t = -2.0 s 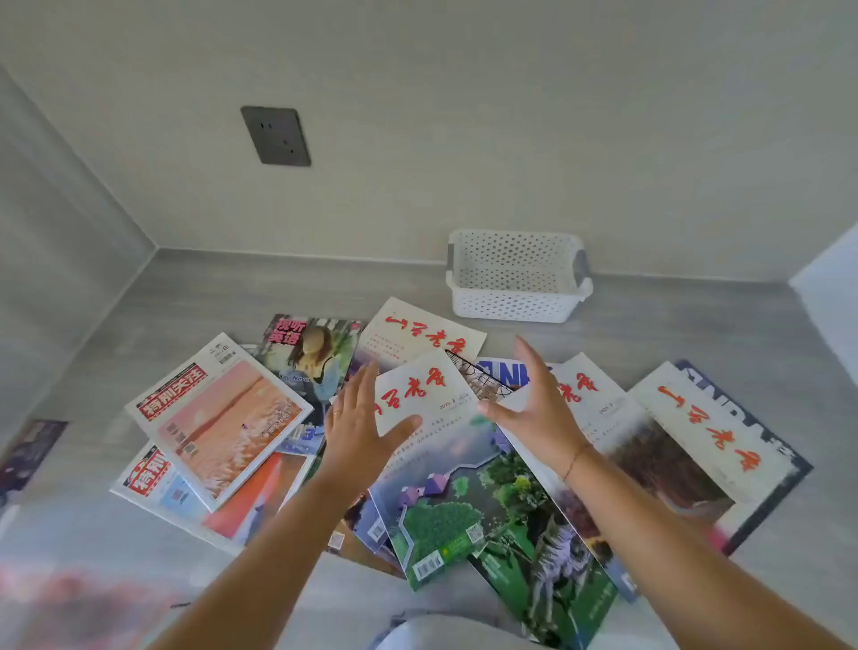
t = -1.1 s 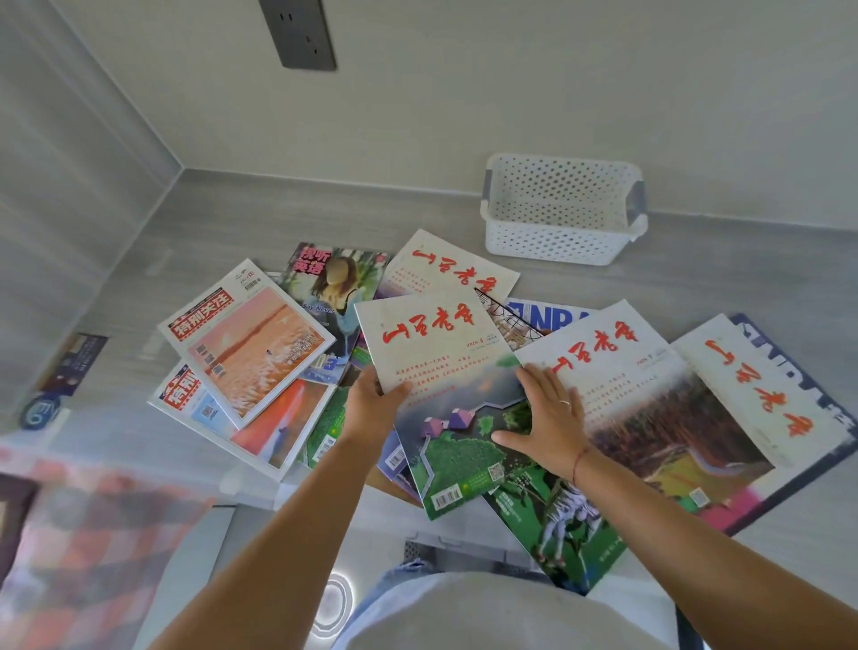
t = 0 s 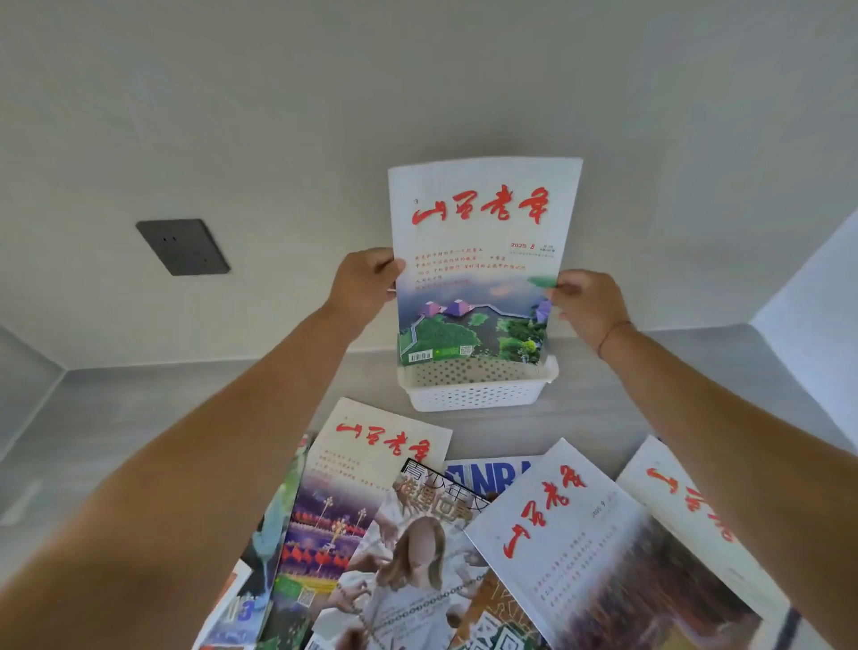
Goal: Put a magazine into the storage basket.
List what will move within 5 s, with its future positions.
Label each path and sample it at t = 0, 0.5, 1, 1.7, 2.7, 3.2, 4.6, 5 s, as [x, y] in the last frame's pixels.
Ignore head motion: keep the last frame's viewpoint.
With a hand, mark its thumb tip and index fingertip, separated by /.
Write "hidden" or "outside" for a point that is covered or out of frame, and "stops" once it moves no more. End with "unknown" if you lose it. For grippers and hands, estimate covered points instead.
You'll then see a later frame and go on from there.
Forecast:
white magazine with green garden cover: [479, 265] [469, 285] [471, 287] [474, 285] [481, 294] [481, 294] hidden hidden
white magazine with autumn forest cover: [610, 563] [610, 563] [610, 563] [610, 563] [585, 554] [583, 571] [471, 289] [474, 287]
left hand: [398, 264]/[409, 268] [404, 283]/[409, 286] [403, 289]/[413, 292] [409, 272]/[412, 288] [492, 521]/[481, 526] [552, 593]/[555, 564] [413, 287]/[408, 287] [415, 284]/[412, 286]
right hand: [548, 290]/[542, 285] [535, 303]/[526, 304] [536, 303]/[525, 308] [536, 289]/[529, 303] [642, 542]/[655, 503] [640, 537]/[632, 522] [529, 287]/[529, 293] [540, 272]/[533, 293]

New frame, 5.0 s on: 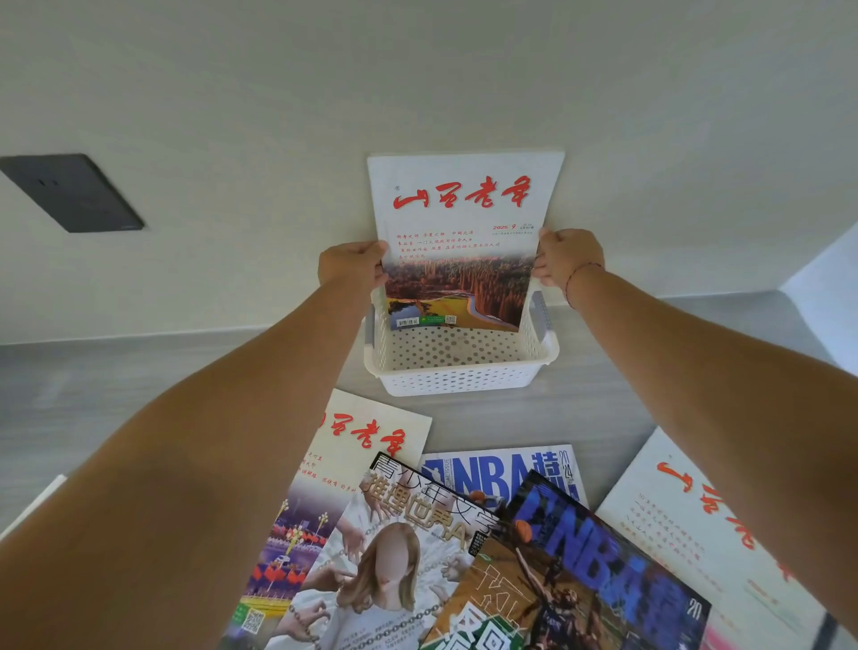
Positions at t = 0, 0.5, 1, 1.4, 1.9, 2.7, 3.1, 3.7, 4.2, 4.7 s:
NBA magazine with green court cover: [560, 596] [560, 596] [560, 596] outside outside [519, 492] [496, 265] [452, 257] stops
left hand: [385, 243]/[382, 245] [382, 246]/[379, 254] [377, 322]/[363, 317] [470, 567]/[450, 539] [493, 593]/[472, 548] [450, 472]/[458, 455] [394, 271]/[406, 247] [379, 263]/[383, 256] [385, 246]/[381, 245] [382, 254]/[386, 272]
right hand: [541, 228]/[532, 255] [535, 224]/[529, 252] [576, 337]/[576, 330] [666, 635]/[682, 591] [622, 578]/[636, 585] [599, 534]/[579, 520] [588, 302]/[573, 283] [526, 262]/[517, 262] [534, 244]/[533, 248] [533, 256]/[522, 272]

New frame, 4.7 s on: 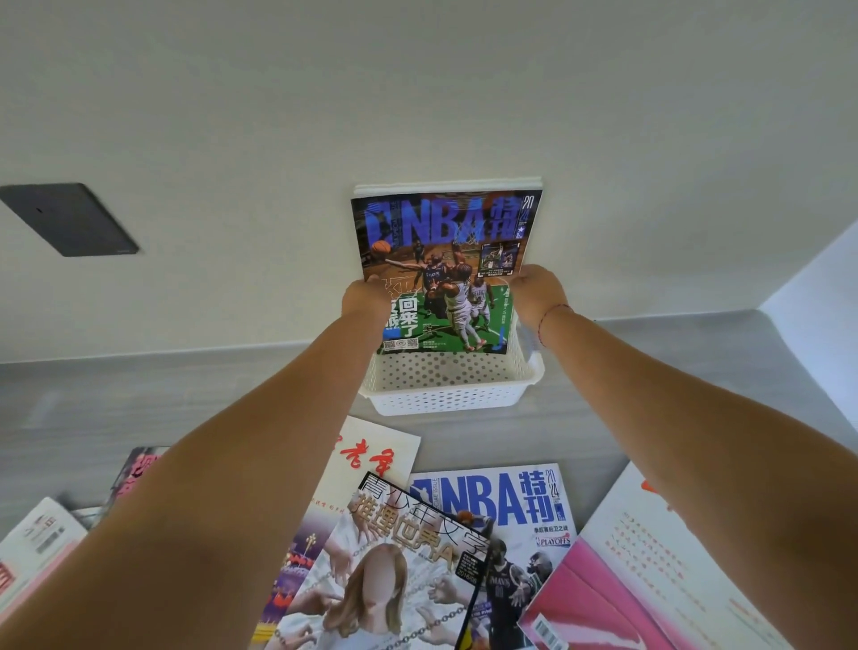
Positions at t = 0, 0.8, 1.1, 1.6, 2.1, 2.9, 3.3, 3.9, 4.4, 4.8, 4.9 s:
NBA magazine with green court cover: [444, 275] [518, 263] stops
magazine with woman surrounded by hands: [378, 583] [376, 624] [377, 622] [412, 527] [438, 254] [430, 287] [434, 288] stops
white magazine with pink lake cover: [650, 583] [650, 583] [650, 583] [650, 583] [650, 583] [650, 583] [650, 583] [655, 611] [670, 622] [642, 614] [652, 604]
left hand: [371, 276]/[375, 293] [312, 571]/[310, 573] [324, 564]/[323, 575] [353, 517]/[361, 506] [367, 271]/[376, 257] [377, 287]/[383, 289] [371, 301]/[356, 305] [578, 514]/[556, 498] [643, 546]/[605, 516] [600, 531]/[589, 509] [612, 530]/[612, 509]
right hand: [518, 278]/[508, 293] [478, 602]/[483, 563] [462, 610]/[481, 553] [469, 553]/[458, 543] [497, 273]/[489, 267] [491, 289]/[490, 285] [506, 296]/[517, 284] [728, 614]/[759, 592] outside/[781, 628] [691, 635]/[750, 594] [688, 625]/[759, 583]

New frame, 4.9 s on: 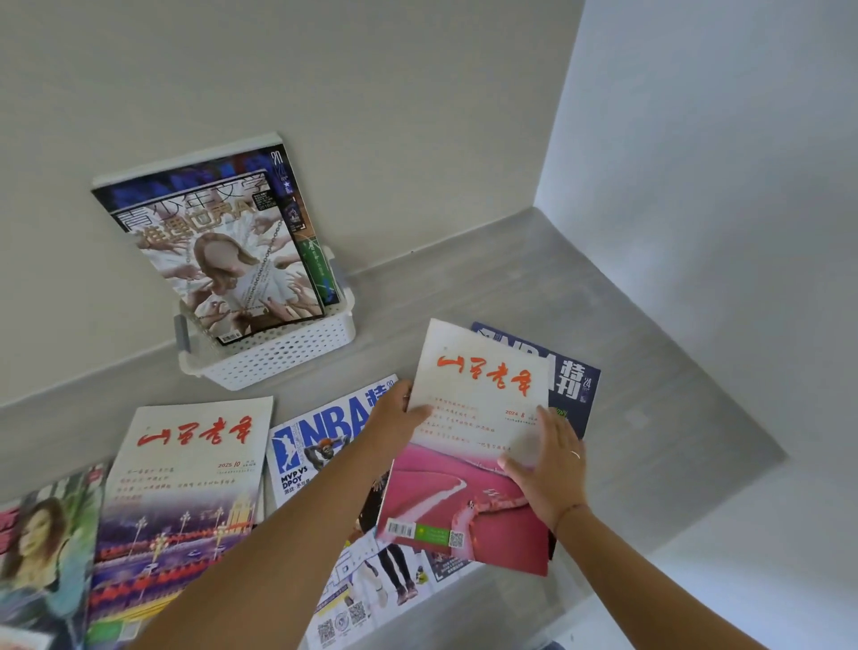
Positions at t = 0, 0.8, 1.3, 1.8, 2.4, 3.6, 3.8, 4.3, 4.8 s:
white magazine with pink lake cover: [472, 445] [177, 185] [192, 245] [193, 240] [192, 240] [211, 254] [211, 254] [211, 254] hidden
navy NBA magazine with Wolves player: [560, 382] [560, 382] [560, 382] [560, 382] [560, 382] [507, 389] [439, 327] [216, 218] [242, 254]
left hand: [430, 403]/[429, 389] [113, 222]/[113, 207] [163, 279]/[160, 279] [154, 261]/[156, 257] [159, 269]/[169, 272] [447, 383]/[451, 366] [354, 338]/[358, 318] [156, 276]/[150, 259] [173, 286]/[167, 279]
right hand: [501, 448]/[541, 400] [304, 190]/[295, 185] [298, 237]/[294, 239] [307, 229]/[317, 219] [307, 242]/[314, 234] [540, 412]/[545, 410] [486, 361]/[479, 349] [296, 223]/[298, 225] [304, 243]/[322, 221]

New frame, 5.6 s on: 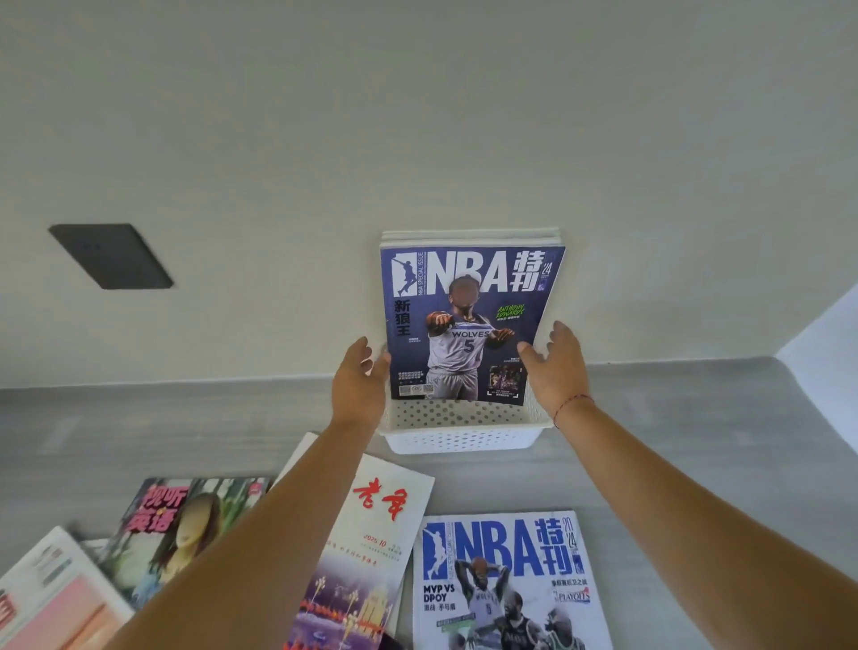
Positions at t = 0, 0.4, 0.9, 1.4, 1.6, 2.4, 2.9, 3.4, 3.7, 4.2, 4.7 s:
navy NBA magazine with Wolves player: [465, 326] [478, 254] stops
magazine with woman in blue and pink title: [181, 533] [181, 533] [181, 533] [187, 555] [250, 598] [447, 612] [477, 304] [458, 335] [453, 336] [443, 347] [443, 347]
magazine with peach field cover: [56, 600] [56, 600] [56, 600] [56, 600] [56, 600] [56, 600] [56, 600] [56, 600] [56, 600] outside outside
left hand: [381, 356]/[362, 342] [270, 555]/[253, 539] [260, 583]/[221, 549] [188, 618]/[205, 584] [271, 611]/[289, 582] [383, 552]/[391, 563] [406, 312]/[408, 320] [401, 332]/[381, 336] [385, 353]/[368, 353] outside outside
right hand: [522, 343]/[553, 322] [419, 578]/[425, 556] [384, 611]/[387, 585] [377, 612]/[379, 584] [370, 584]/[378, 568] [513, 560]/[493, 543] [538, 295]/[530, 292] [513, 319]/[521, 321] [509, 339]/[526, 329] [203, 620]/[228, 562] outside/[119, 619]

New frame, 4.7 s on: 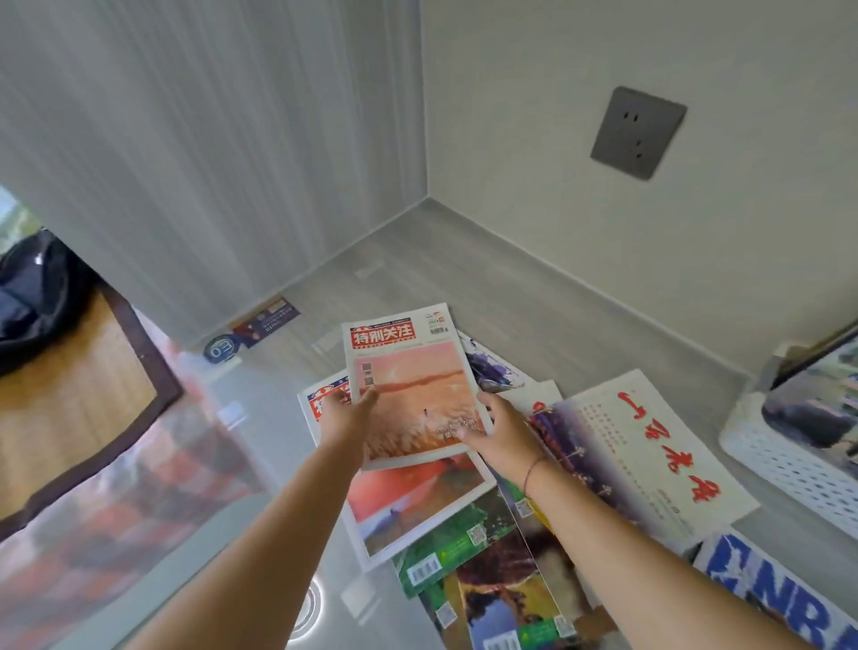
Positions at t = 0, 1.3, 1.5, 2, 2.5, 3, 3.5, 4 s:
magazine with peach field cover: [413, 386] outside outside outside outside outside stops
white magazine with purple lantern cover: [630, 469] [630, 469] [630, 469] [630, 469] [630, 469] [614, 480] [614, 487] [731, 438]
left hand: [379, 388]/[366, 389] outside outside [828, 352]/[826, 351] [800, 354]/[780, 351] [571, 429]/[547, 397] [580, 428]/[575, 427] [651, 394]/[665, 394]
right hand: [457, 424]/[473, 389] outside outside outside outside [685, 554]/[701, 541] [698, 555]/[702, 543] [794, 528]/[788, 506]

